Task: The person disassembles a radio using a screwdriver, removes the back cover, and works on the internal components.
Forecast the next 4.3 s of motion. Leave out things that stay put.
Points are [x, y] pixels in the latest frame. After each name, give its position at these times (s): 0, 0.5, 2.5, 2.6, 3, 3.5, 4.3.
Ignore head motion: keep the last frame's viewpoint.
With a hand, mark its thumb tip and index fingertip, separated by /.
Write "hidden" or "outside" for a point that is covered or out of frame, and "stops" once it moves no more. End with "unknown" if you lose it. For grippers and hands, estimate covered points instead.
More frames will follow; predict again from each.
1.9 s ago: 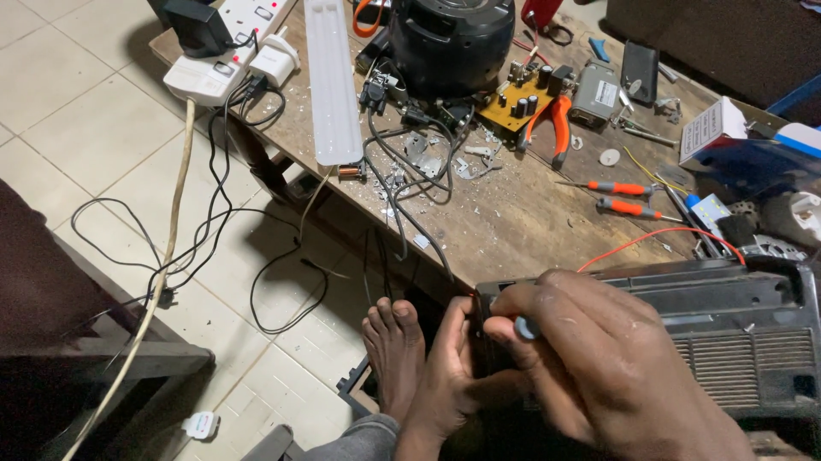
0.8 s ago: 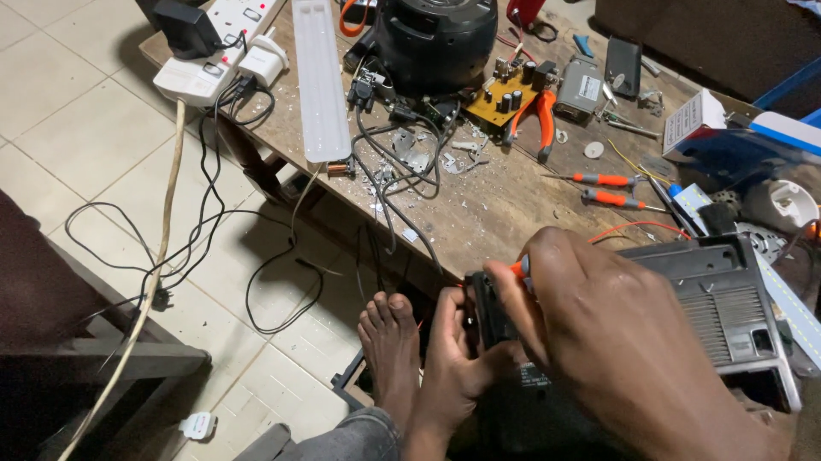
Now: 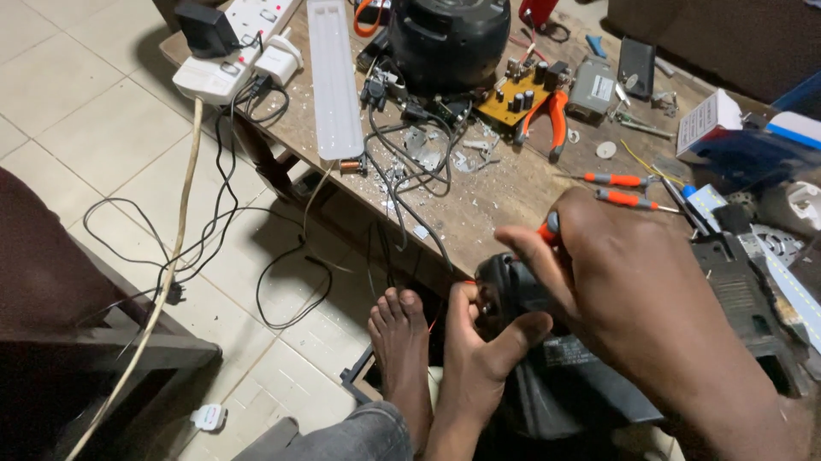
orange and grey screwdriver: [548, 232] [541, 218] [571, 230] [600, 226] [530, 226] [546, 216] [534, 223]
black radio: [635, 339] [650, 327] [669, 323] [697, 324] [653, 312] [646, 313] [655, 313]
left hand: [543, 316]/[503, 304] [538, 285]/[477, 273] [584, 241]/[584, 219] [595, 242]/[597, 222] [527, 258]/[530, 230] [528, 266]/[517, 226] [514, 256]/[524, 244]
right hand: [503, 244]/[575, 248] [526, 227]/[529, 231] unknown

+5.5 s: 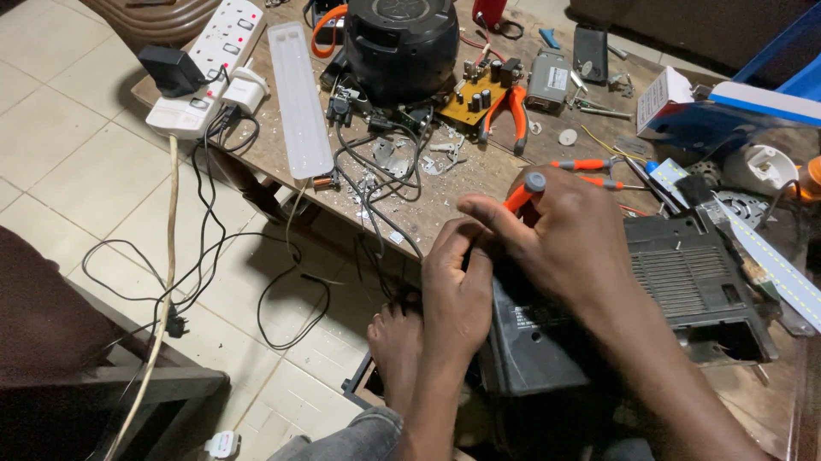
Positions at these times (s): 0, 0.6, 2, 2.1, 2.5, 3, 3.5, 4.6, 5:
orange and grey screwdriver: [520, 199] [509, 198] [497, 203] [493, 200] [504, 198] [481, 189] [483, 186] [507, 186] [506, 181]
black radio: [626, 297] [627, 297] [622, 297] [622, 297] [624, 291] [620, 285] [622, 282] [636, 282] [636, 279]
left hand: [483, 244]/[499, 236] [490, 235]/[500, 220] [484, 232]/[494, 224] [481, 237]/[494, 225] [481, 239]/[493, 234] [471, 236]/[484, 233] [475, 226]/[485, 225] [488, 220]/[486, 186] [494, 230]/[488, 199]
right hand: [467, 209]/[517, 217] [485, 212]/[502, 207] [497, 218]/[477, 204] [482, 215]/[485, 208] [458, 206]/[520, 218] [475, 210]/[490, 207] [478, 202]/[490, 193] [503, 201]/[508, 177] [500, 196]/[519, 199]

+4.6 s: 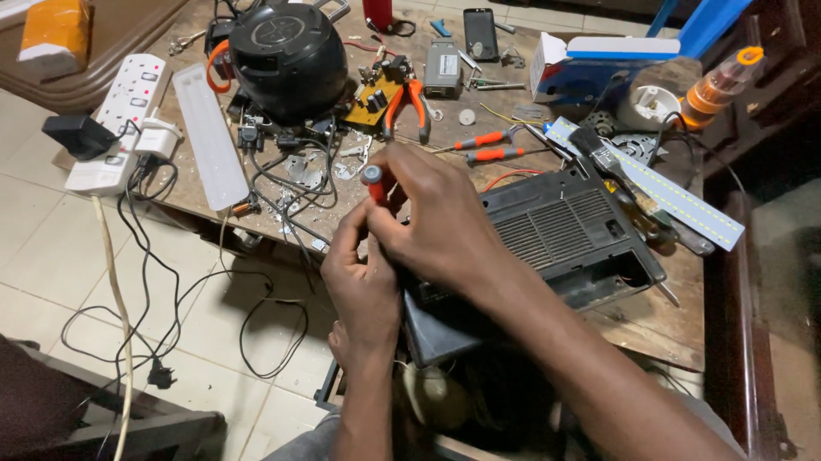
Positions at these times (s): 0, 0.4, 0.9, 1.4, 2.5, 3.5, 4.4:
orange and grey screwdriver: [376, 191] [380, 185] [390, 185] [374, 192] [525, 127] [665, 251] [639, 300]
black radio: [526, 254] [527, 250] [529, 252] [523, 255] [502, 257] [523, 225] [527, 195]
left hand: [378, 225]/[372, 193] [387, 232]/[376, 204] [410, 268]/[383, 254] [409, 276]/[377, 249] [393, 261]/[378, 242] [564, 254]/[563, 133] [564, 204]/[576, 79]
right hand: [376, 206]/[374, 182] [379, 201]/[397, 199] [397, 203]/[352, 167] [374, 207]/[334, 157] [493, 91]/[497, 65] [623, 278]/[622, 240] [642, 209]/[624, 218]

